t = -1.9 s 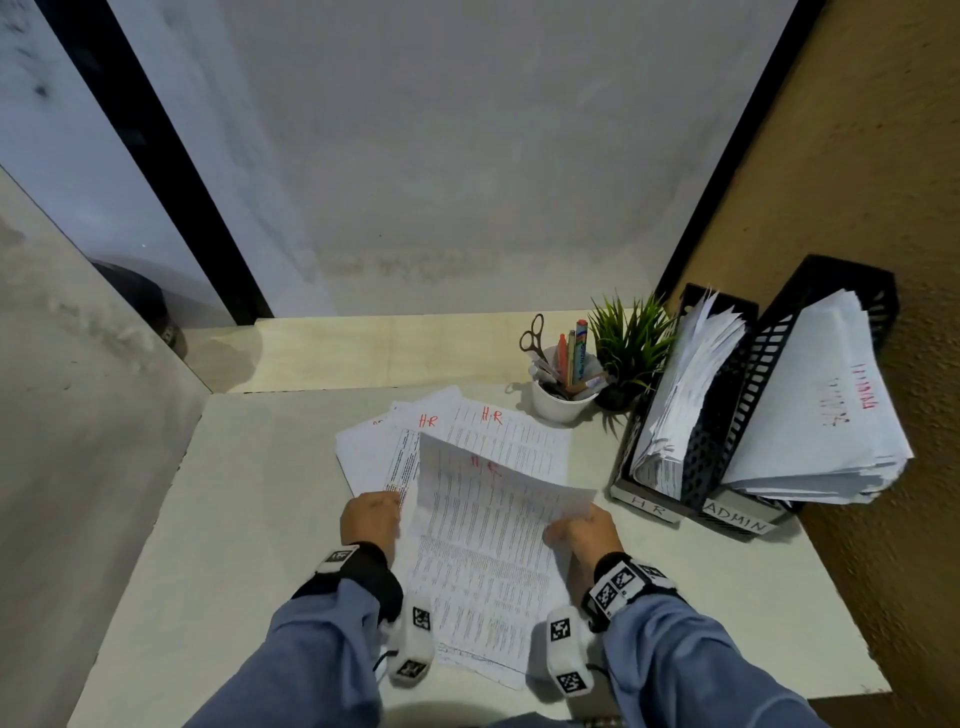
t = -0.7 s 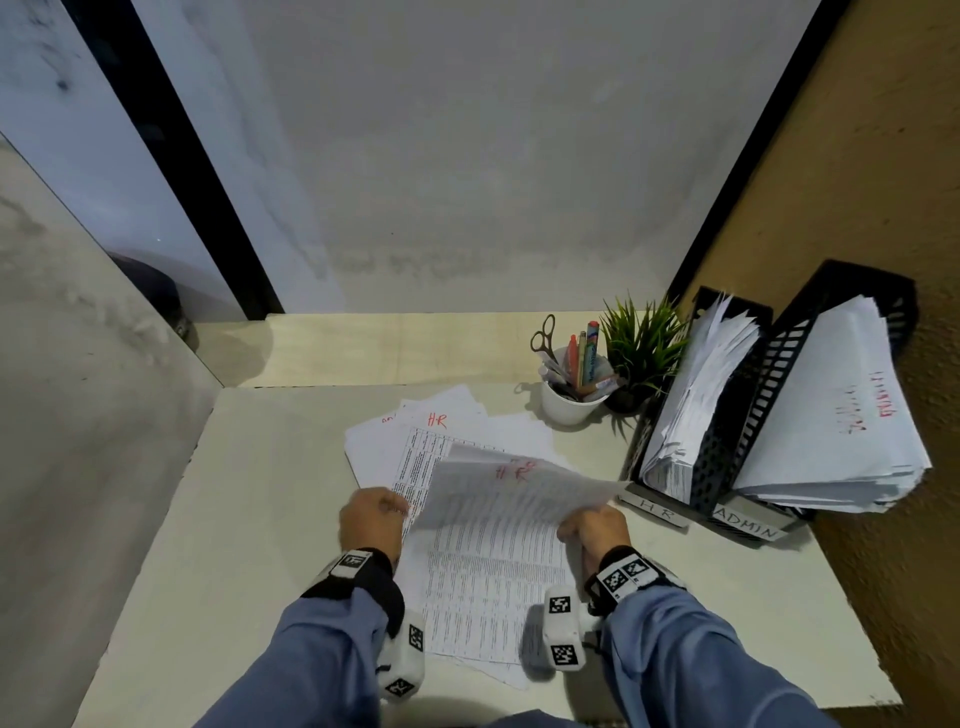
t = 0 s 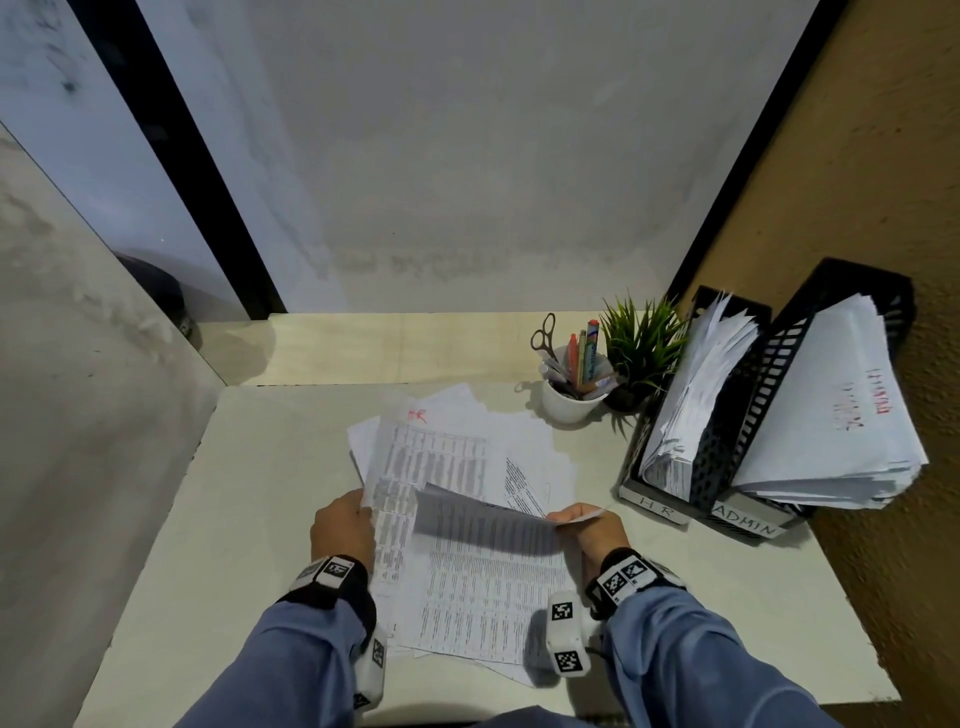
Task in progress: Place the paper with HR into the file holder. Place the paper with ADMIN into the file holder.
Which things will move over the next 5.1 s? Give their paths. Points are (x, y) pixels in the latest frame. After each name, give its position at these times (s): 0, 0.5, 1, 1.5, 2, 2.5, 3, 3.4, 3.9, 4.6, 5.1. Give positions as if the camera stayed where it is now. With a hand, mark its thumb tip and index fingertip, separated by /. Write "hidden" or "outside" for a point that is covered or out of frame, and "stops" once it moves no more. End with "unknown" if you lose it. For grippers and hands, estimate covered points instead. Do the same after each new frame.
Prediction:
papers marked HR: (492, 533) (506, 517) (501, 416) (492, 429) (650, 330) (750, 349) (701, 377) hidden hidden hidden hidden
papers marked ADMIN: hidden (490, 545) (490, 545) (490, 545) (490, 545) (490, 545) (490, 545) (490, 545) (469, 503) (482, 544) (501, 539)
left hand: (359, 509)/(369, 499) (394, 540)/(405, 536) (445, 436)/(440, 426) (439, 463)/(435, 453) (588, 312)/(589, 326) (714, 318)/(708, 321) (702, 384)/(679, 391) (483, 445)/(475, 438) (406, 508)/(377, 511) (388, 531)/(415, 520) (403, 520)/(398, 522)
right hand: (569, 536)/(559, 523) (571, 537)/(573, 525) (555, 418)/(554, 401) (555, 459)/(543, 454) (691, 424)/(694, 432) (776, 359)/(762, 361) (694, 401)/(709, 387) (604, 464)/(614, 488) (537, 528)/(546, 514) (557, 518)/(544, 507) (547, 515)/(551, 509)

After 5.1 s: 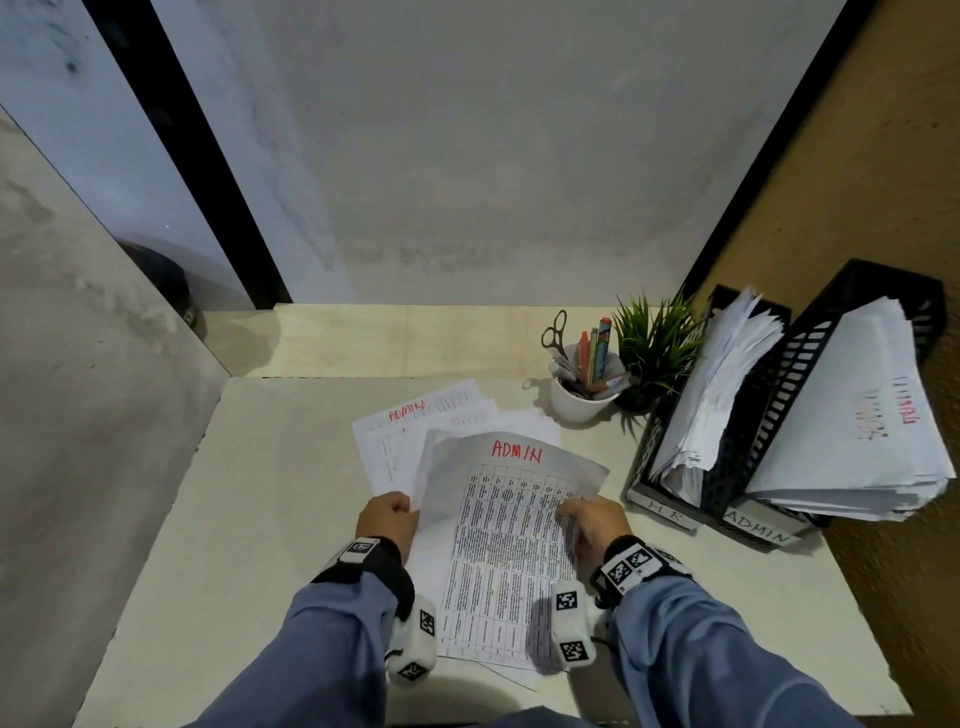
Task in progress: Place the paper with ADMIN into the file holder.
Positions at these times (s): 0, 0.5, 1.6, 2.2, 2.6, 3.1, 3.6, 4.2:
papers marked ADMIN: (507, 540) (498, 515) (510, 520) (511, 459) (497, 455) (694, 342) outside (925, 380)
left hand: (408, 518)/(403, 520) (424, 507)/(418, 488) (414, 513)/(430, 497) (450, 448)/(447, 442) (460, 469)/(451, 458) (619, 360)/(603, 398) (845, 383)/(883, 311) (827, 473)/(836, 398)
right hand: (554, 517)/(559, 511) (555, 488)/(555, 484) (573, 517)/(568, 493) (552, 446)/(554, 429) (544, 478)/(541, 461) (800, 378)/(840, 344) (875, 443)/(877, 445) outside

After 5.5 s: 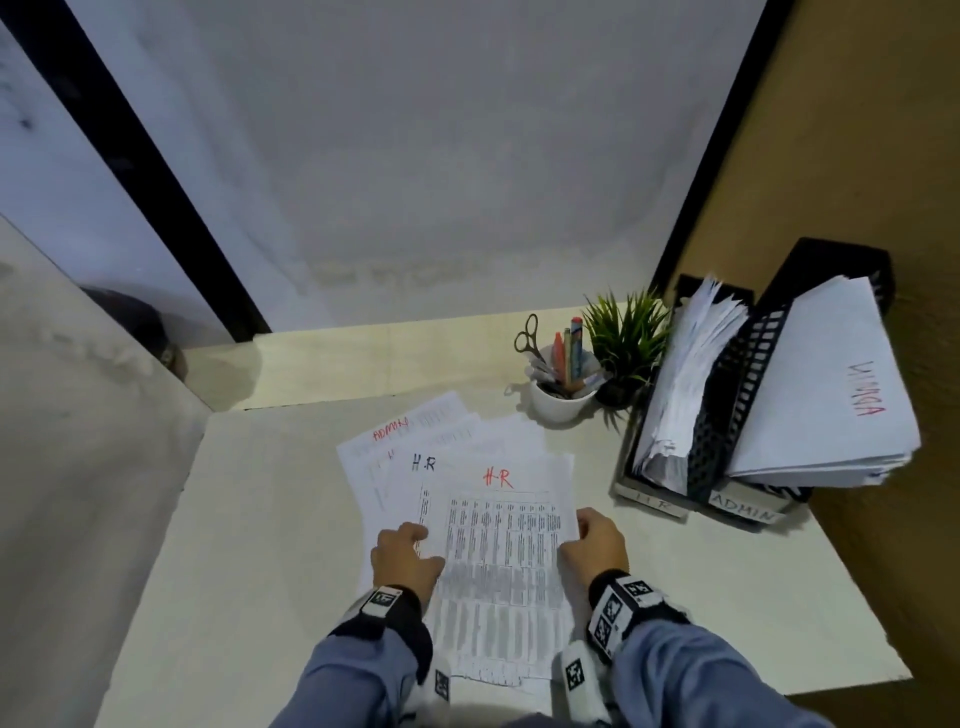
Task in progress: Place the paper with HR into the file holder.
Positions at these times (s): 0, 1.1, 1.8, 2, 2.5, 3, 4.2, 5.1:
papers marked HR: (499, 563) (494, 561) (500, 572) (502, 572) (494, 566) (483, 562) (476, 563) (455, 455)
left hand: (435, 562)/(427, 535) (396, 538)/(411, 535) (391, 530)/(379, 531) (419, 521)/(379, 534) (399, 538)/(413, 533) (395, 557)/(419, 554) (360, 518)/(376, 521) (418, 451)/(407, 436)
right hand: (573, 545)/(559, 525) (583, 557)/(573, 532) (561, 541)/(558, 530) (558, 542)/(552, 531) (566, 539)/(563, 529) (558, 519)/(548, 500) (565, 531)/(563, 523) (524, 446)/(519, 432)

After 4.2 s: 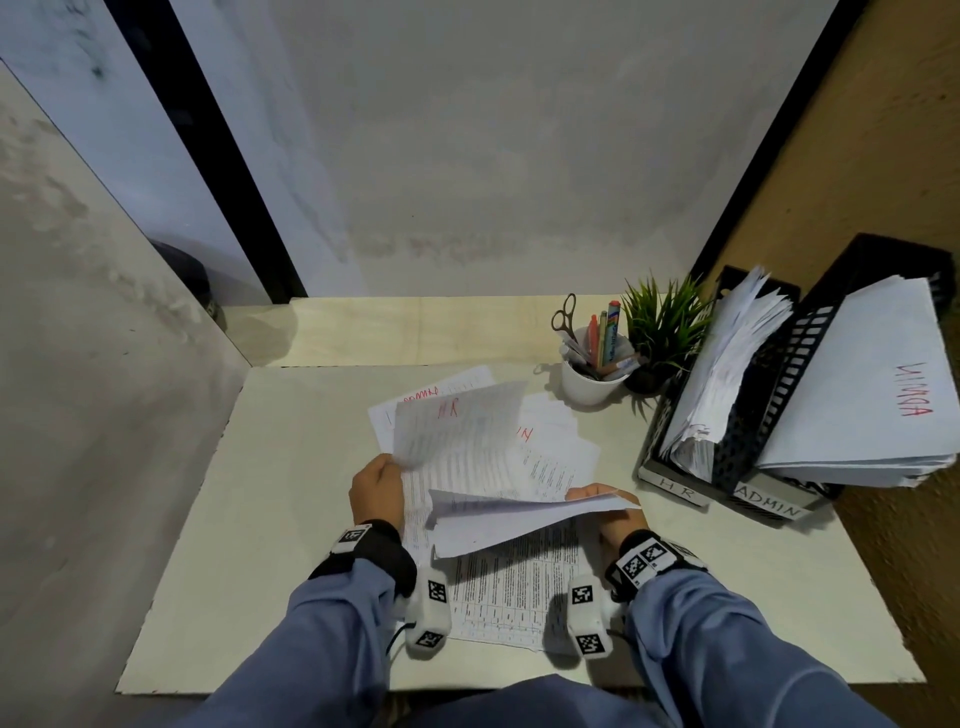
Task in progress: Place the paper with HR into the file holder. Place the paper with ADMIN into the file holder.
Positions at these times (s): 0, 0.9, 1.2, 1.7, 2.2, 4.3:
papers marked HR: (507, 522) (501, 411) (502, 397) (685, 309) (778, 336) hidden
papers marked ADMIN: (547, 458) (547, 458) (547, 458) (547, 458) hidden (534, 526)
left hand: (390, 476)/(406, 479) (456, 413)/(446, 398) (451, 436)/(453, 428) (624, 278)/(624, 297) (754, 299)/(739, 306) (437, 474)/(406, 471)
right hand: (587, 507)/(587, 499) (560, 416)/(558, 401) (580, 422)/(565, 407) (701, 385)/(715, 391) (801, 346)/(797, 340) (580, 503)/(580, 491)

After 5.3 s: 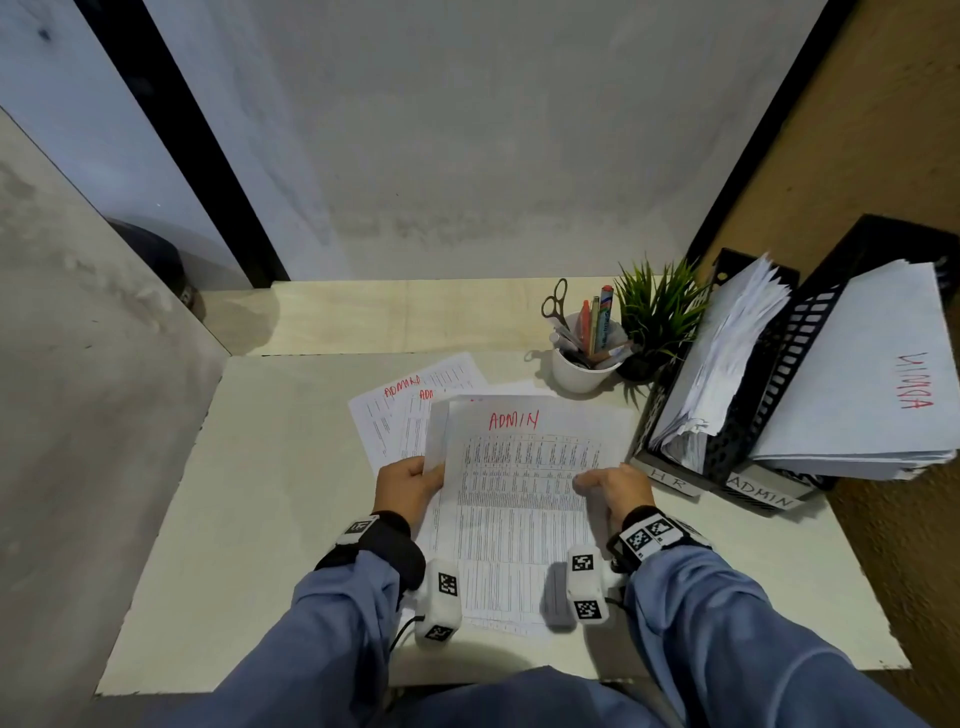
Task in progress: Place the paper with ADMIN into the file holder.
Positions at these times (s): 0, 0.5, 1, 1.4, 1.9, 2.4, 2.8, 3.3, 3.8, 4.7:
papers marked ADMIN: (522, 488) (519, 490) (517, 492) (516, 492) (504, 497) (509, 395) (501, 426) (819, 249) outside (889, 360)
left hand: (457, 468)/(452, 475) (414, 475)/(373, 467) (389, 493)/(386, 487) (389, 483)/(381, 462) (406, 502)/(417, 493) (446, 410)/(444, 397) (473, 458)/(467, 457) (717, 294)/(691, 330) (853, 381)/(899, 303) (838, 455)/(824, 401)

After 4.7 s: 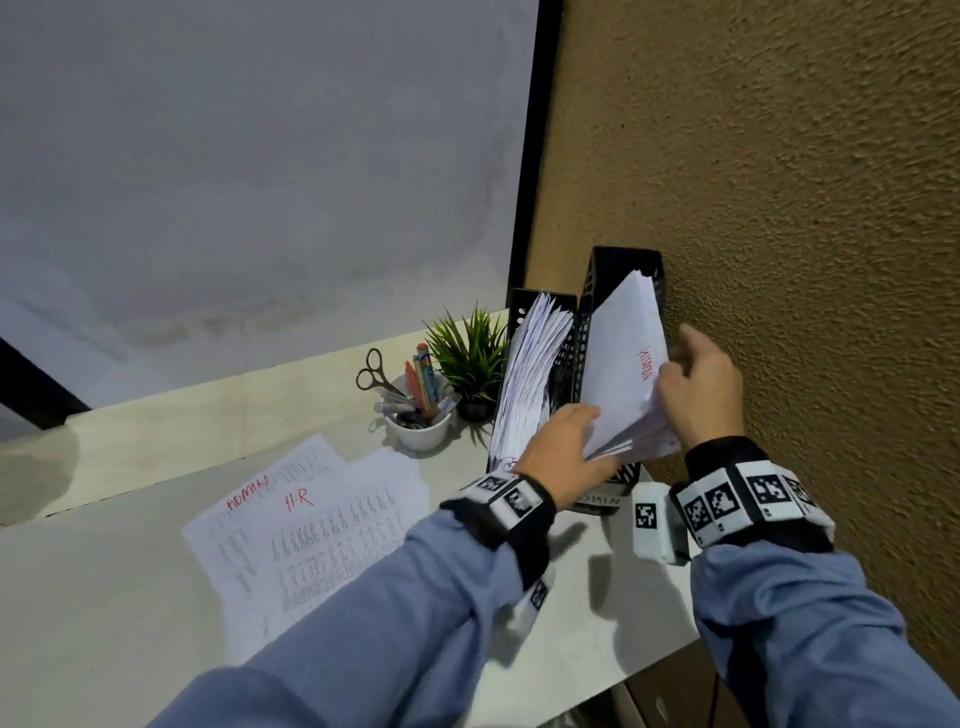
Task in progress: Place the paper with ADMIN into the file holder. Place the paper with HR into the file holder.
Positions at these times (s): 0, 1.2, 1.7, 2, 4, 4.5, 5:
papers marked HR: (338, 540) (353, 577) (361, 575) (364, 581) (372, 586) (357, 567) (294, 472)
left hand: (616, 458)/(599, 411) (291, 599)/(278, 603) (278, 607)/(273, 600) (247, 599)/(270, 590) (260, 587)/(272, 587) (269, 587)/(273, 606) (244, 511)/(228, 498)
right hand: (674, 361)/(684, 323) (448, 589)/(446, 571) (431, 544)/(426, 523) (420, 579)/(420, 563) (427, 545)/(438, 544) (425, 576)/(424, 554) (370, 481)/(374, 488)

